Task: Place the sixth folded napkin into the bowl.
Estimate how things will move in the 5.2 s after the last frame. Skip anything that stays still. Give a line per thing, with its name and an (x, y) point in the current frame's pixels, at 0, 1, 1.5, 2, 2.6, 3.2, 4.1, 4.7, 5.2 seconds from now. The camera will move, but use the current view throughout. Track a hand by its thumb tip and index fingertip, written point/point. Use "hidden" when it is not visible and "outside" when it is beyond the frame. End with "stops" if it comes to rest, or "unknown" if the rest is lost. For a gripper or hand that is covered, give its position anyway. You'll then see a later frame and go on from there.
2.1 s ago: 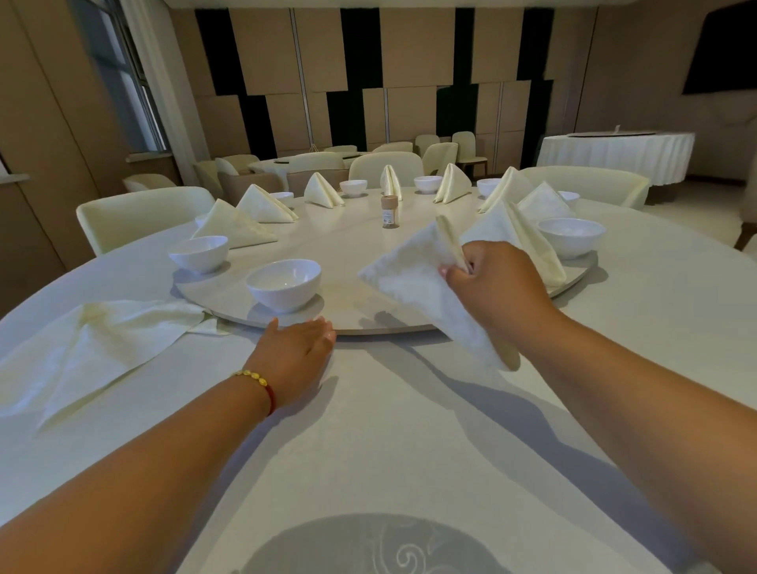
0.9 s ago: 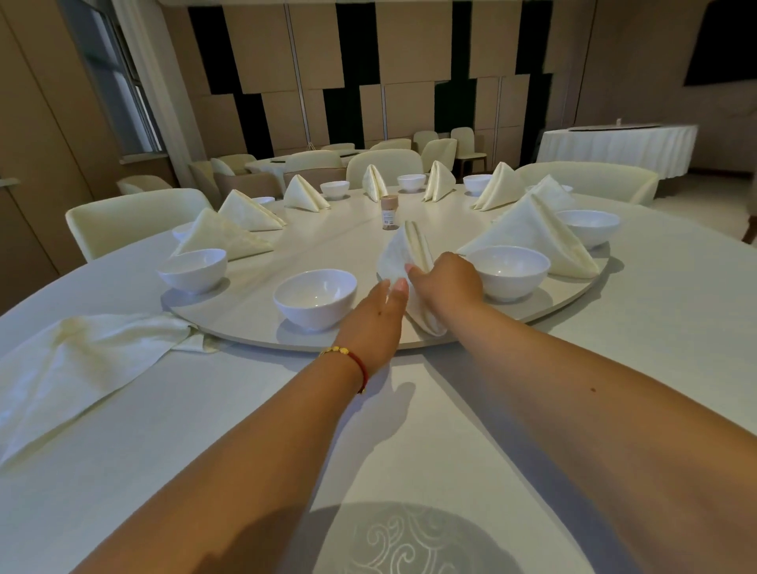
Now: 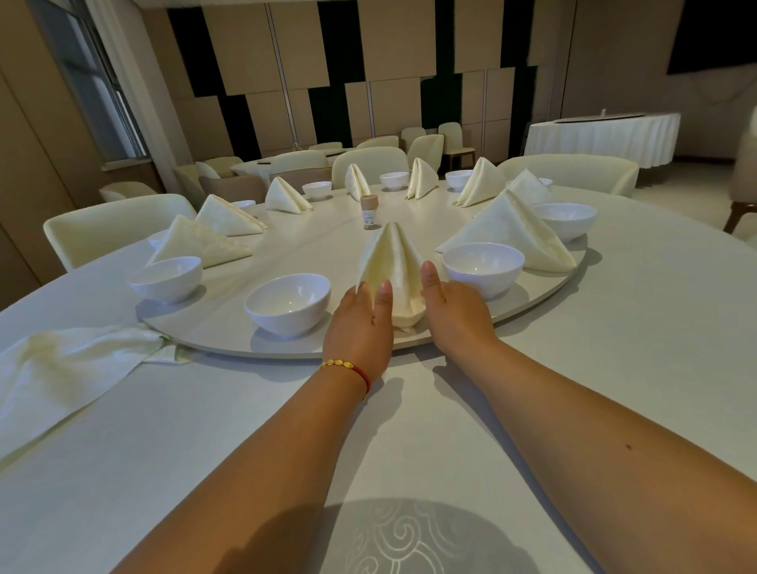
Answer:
cream cloth napkin: (394, 270) (391, 273) (392, 271) (509, 250) stops
cream patterned cloth napkin: (62, 376) (62, 376) (62, 376) (62, 376) (62, 376) (62, 376) (88, 436) (392, 485) (376, 480)
left hand: (381, 278)/(383, 287) (399, 315)/(390, 295) (350, 361)/(320, 359) (346, 346)/(350, 362) (328, 358)/(328, 338) (147, 407)/(129, 386) (215, 435)/(171, 487) (307, 365)/(297, 390) (270, 395)/(290, 404)
right hand: (425, 262)/(422, 318) (422, 270)/(424, 322) (403, 279)/(399, 333) (373, 318)/(367, 342) (331, 378)/(338, 347) (332, 401)/(345, 337) (357, 360)/(358, 332) (402, 340)/(431, 356) (385, 354)/(396, 378)

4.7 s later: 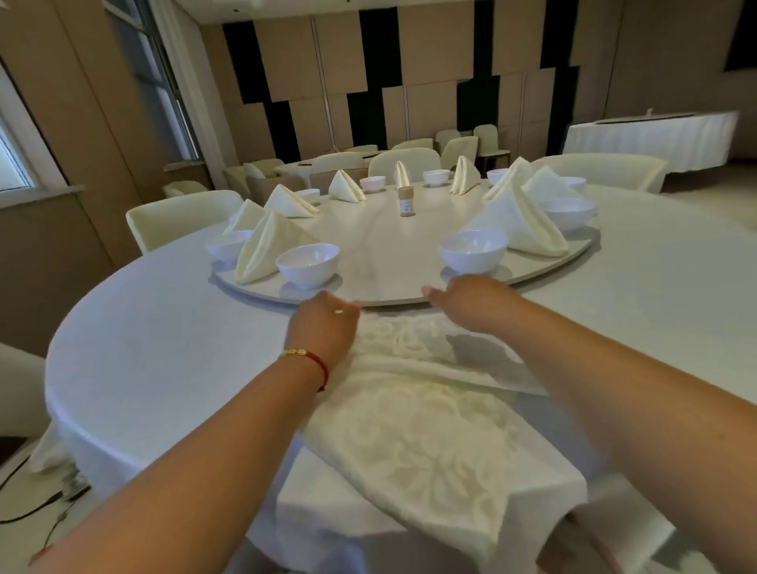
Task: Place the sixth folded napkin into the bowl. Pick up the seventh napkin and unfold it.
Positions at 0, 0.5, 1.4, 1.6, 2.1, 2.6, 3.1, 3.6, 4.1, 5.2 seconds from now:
cream patterned cloth napkin: (414, 420) (400, 415) (397, 325) (394, 332) (396, 308) (393, 309) (392, 310) (374, 331) (378, 345) (360, 345)
left hand: (355, 298)/(346, 319) (328, 317)/(340, 329) (280, 210)/(281, 200) (274, 262)/(277, 261) (278, 293)/(318, 299) (204, 257)/(231, 279) (263, 306)/(289, 329) (236, 227)/(240, 258) (389, 436)/(388, 417) (296, 391)/(289, 406)
right hand: (425, 285)/(448, 304) (412, 298)/(420, 317) (439, 195)/(443, 188) (391, 232)/(408, 212) (370, 332)/(392, 343) (401, 275)/(418, 294) (398, 260)/(412, 282) (396, 250)/(416, 265) (390, 390)/(404, 386) (407, 431)/(425, 409)

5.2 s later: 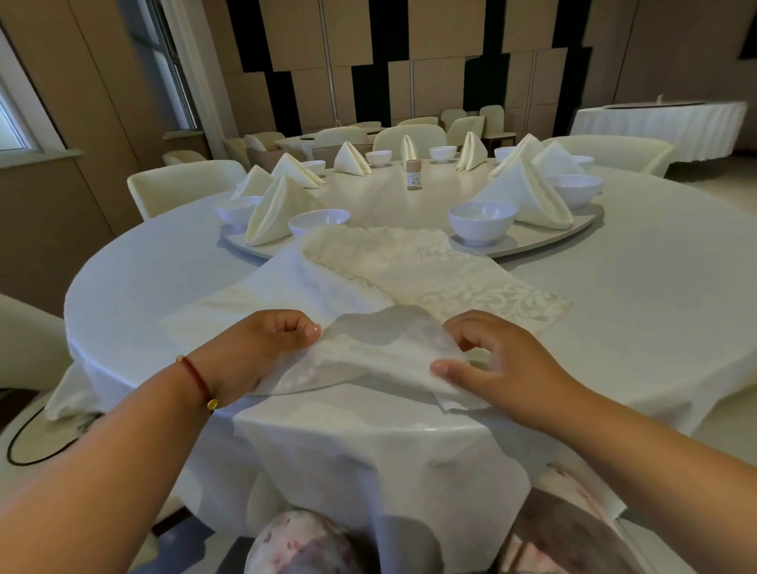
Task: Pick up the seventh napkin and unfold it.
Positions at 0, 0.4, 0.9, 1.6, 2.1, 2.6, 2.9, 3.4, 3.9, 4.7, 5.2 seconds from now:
cream patterned cloth napkin: (373, 302) (374, 308) (401, 366) (386, 346) (414, 375) (419, 385) (417, 379) (416, 351) (410, 324) (413, 359) (406, 363)
left hand: (321, 329)/(311, 346) (287, 298)/(285, 322) (347, 324)/(353, 345) (327, 300)/(314, 305) (380, 299)/(366, 300) (377, 303)/(366, 305) (377, 289)/(374, 292) (363, 277)/(358, 287) (367, 260)/(363, 268) (362, 286)/(355, 294) (355, 285)/(346, 289)
right hand: (423, 368)/(437, 353) (442, 332)/(459, 362) (489, 276)/(530, 318) (421, 284)/(448, 270) (430, 239)/(453, 253) (448, 230)/(455, 259) (429, 213)/(424, 252) (421, 225)/(440, 255) (396, 381)/(397, 349) (419, 372)/(427, 358) (410, 333)/(415, 308)

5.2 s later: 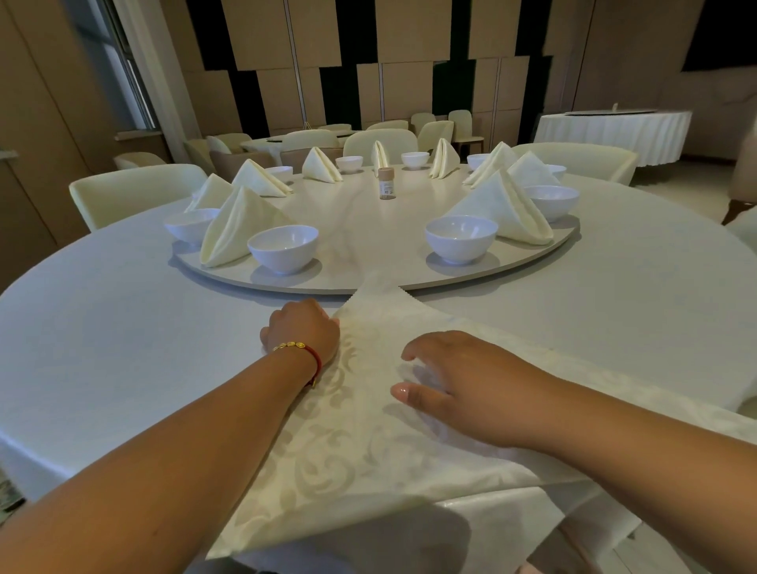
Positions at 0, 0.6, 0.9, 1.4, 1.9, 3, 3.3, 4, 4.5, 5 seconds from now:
cream patterned cloth napkin: (384, 408) (395, 402) (409, 406) (395, 393) (365, 403) (393, 422) (384, 461) (396, 435) (399, 438) (385, 438)
left hand: (325, 314)/(315, 317) (401, 409)/(368, 361) (356, 456)/(331, 368) (327, 421)/(321, 365) (84, 482)/(75, 522) (119, 324)/(135, 332) (215, 296)/(220, 309) (341, 323)/(320, 327) (343, 325)/(323, 325) (341, 322)/(316, 314)
right hand: (389, 386)/(393, 349) (396, 402)/(394, 350) (493, 394)/(491, 345) (331, 408)/(329, 367) (318, 432)/(323, 375) (244, 495)/(259, 501) (271, 437)/(301, 436) (348, 370)/(341, 366) (344, 371)/(342, 377) (314, 374)/(345, 392)

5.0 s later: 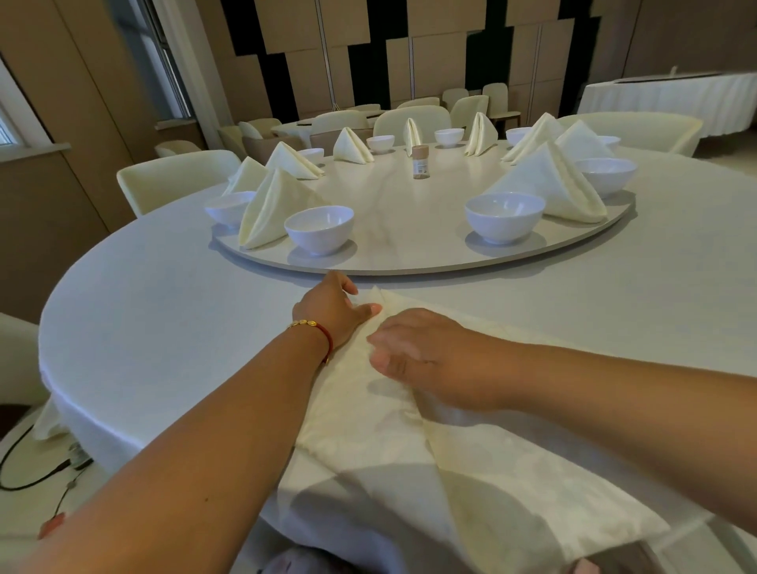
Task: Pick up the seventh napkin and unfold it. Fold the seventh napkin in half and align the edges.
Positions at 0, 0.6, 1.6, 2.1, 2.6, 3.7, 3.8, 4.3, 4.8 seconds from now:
cream patterned cloth napkin: (426, 420) (431, 401) (464, 413) (482, 418) (476, 416) (419, 403) (419, 404) (414, 403) (407, 408)
left hand: (379, 303)/(354, 295) (380, 303)/(372, 307) (404, 340)/(375, 307) (406, 341)/(374, 305) (399, 339)/(372, 306) (373, 318)/(375, 304) (377, 321)/(376, 304) (382, 307)/(395, 305) (366, 316)/(366, 339)
right hand: (359, 353)/(386, 372) (390, 541)/(325, 480) (481, 338)/(498, 314) (660, 389)/(698, 382) outside (401, 307)/(417, 315) (398, 308)/(415, 314) (397, 309)/(409, 306) (370, 344)/(368, 345)

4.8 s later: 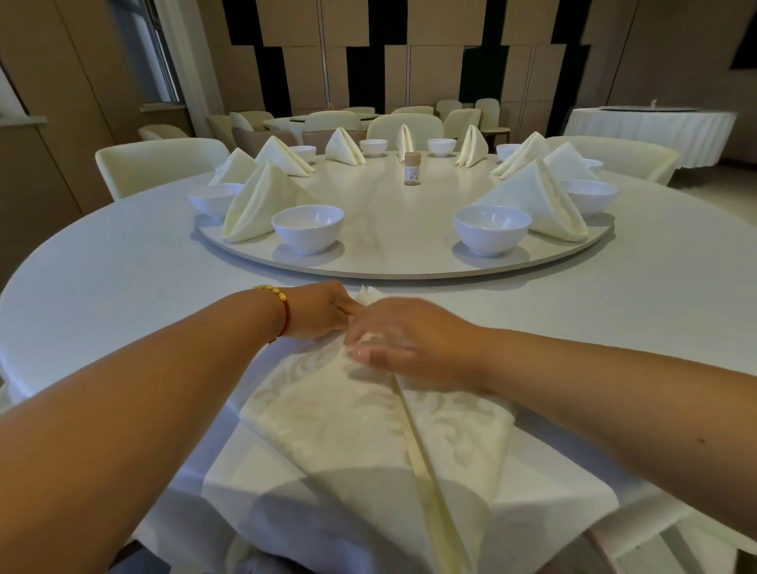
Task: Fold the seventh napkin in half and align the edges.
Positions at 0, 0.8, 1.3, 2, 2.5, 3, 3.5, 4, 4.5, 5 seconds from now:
cream patterned cloth napkin: (384, 414) (392, 417) (393, 405) (387, 304) (419, 286) (435, 437) (419, 403) (418, 405) (423, 408) (431, 403)
left hand: (348, 319)/(347, 342) (350, 341)/(378, 310) (352, 342)/(315, 342) (352, 225)/(314, 234) (380, 268)/(321, 284) (405, 429)/(349, 429) (385, 384)/(332, 391) (390, 388)/(407, 326) (409, 387)/(438, 360) (436, 420)/(427, 370)
right hand: (351, 347)/(348, 348) (373, 366)/(369, 361) (405, 334)/(427, 310) (413, 226)/(441, 214) (460, 284)/(484, 279) (483, 418)/(532, 419) (462, 378)/(489, 387) (462, 373)/(410, 350) (463, 374)/(411, 365) (385, 322)/(379, 315)

